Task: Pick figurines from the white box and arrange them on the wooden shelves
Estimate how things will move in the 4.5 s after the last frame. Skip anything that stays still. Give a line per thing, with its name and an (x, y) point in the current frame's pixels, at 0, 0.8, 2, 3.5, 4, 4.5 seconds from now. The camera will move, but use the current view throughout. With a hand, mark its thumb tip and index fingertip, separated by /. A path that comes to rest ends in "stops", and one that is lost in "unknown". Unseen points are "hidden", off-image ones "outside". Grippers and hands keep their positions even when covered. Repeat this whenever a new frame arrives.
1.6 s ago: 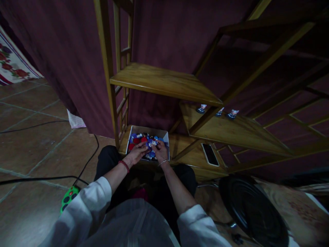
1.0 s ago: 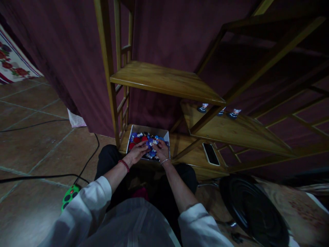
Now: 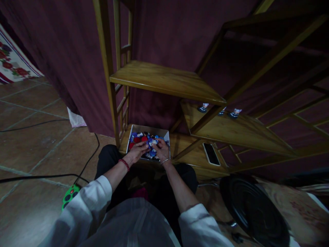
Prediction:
white and purple figurine: (154, 142) (154, 142) (153, 143) (150, 149) stops
purple round base: (150, 144) (149, 144) (149, 145) (148, 151) stops
left hand: (149, 146)/(148, 143) (148, 146)/(147, 143) (148, 146)/(148, 143) (150, 154)/(146, 152) (150, 154)/(147, 152) (151, 153)/(150, 151)
right hand: (152, 144)/(155, 141) (152, 144)/(155, 141) (151, 144)/(154, 141) (151, 152)/(149, 147) stops

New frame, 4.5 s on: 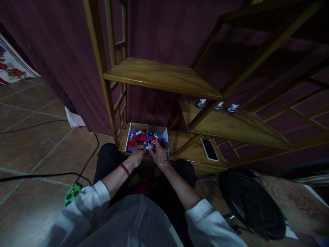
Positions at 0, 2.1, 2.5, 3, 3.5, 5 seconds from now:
left hand: (150, 150)/(149, 148) (146, 145)/(147, 143) (146, 144)/(146, 145) (146, 144)/(146, 145) (147, 145)/(147, 146) (148, 147)/(146, 148)

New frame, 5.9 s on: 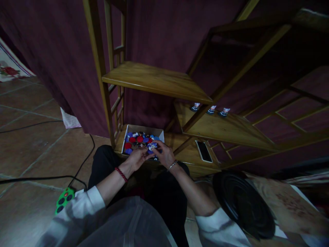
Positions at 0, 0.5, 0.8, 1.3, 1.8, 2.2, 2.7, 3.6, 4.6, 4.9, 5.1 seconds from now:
white and purple figurine: (154, 145) (154, 146) (153, 146) (147, 148) (142, 144) (143, 140) (145, 138) (146, 142) (148, 145) stops
purple round base: (150, 148) (150, 148) (149, 149) (143, 151) (138, 147) (138, 143) (138, 139) (137, 141) (139, 143) stops
left hand: (148, 149)/(147, 149) (149, 150)/(149, 149) (148, 151)/(147, 149) (143, 151)/(141, 150) (137, 146)/(137, 146) (136, 144)/(136, 142) (136, 142)/(137, 136) (137, 144)/(138, 137) (139, 147)/(140, 136) (140, 149)/(140, 138) (140, 150)/(140, 139)
right hand: (153, 149)/(152, 143) (153, 149)/(152, 143) (152, 149)/(151, 143) (145, 151)/(145, 146) (141, 146)/(141, 142) (141, 141)/(141, 138) (143, 139)/(145, 135) (144, 144)/(147, 139) (145, 148)/(148, 142) stops

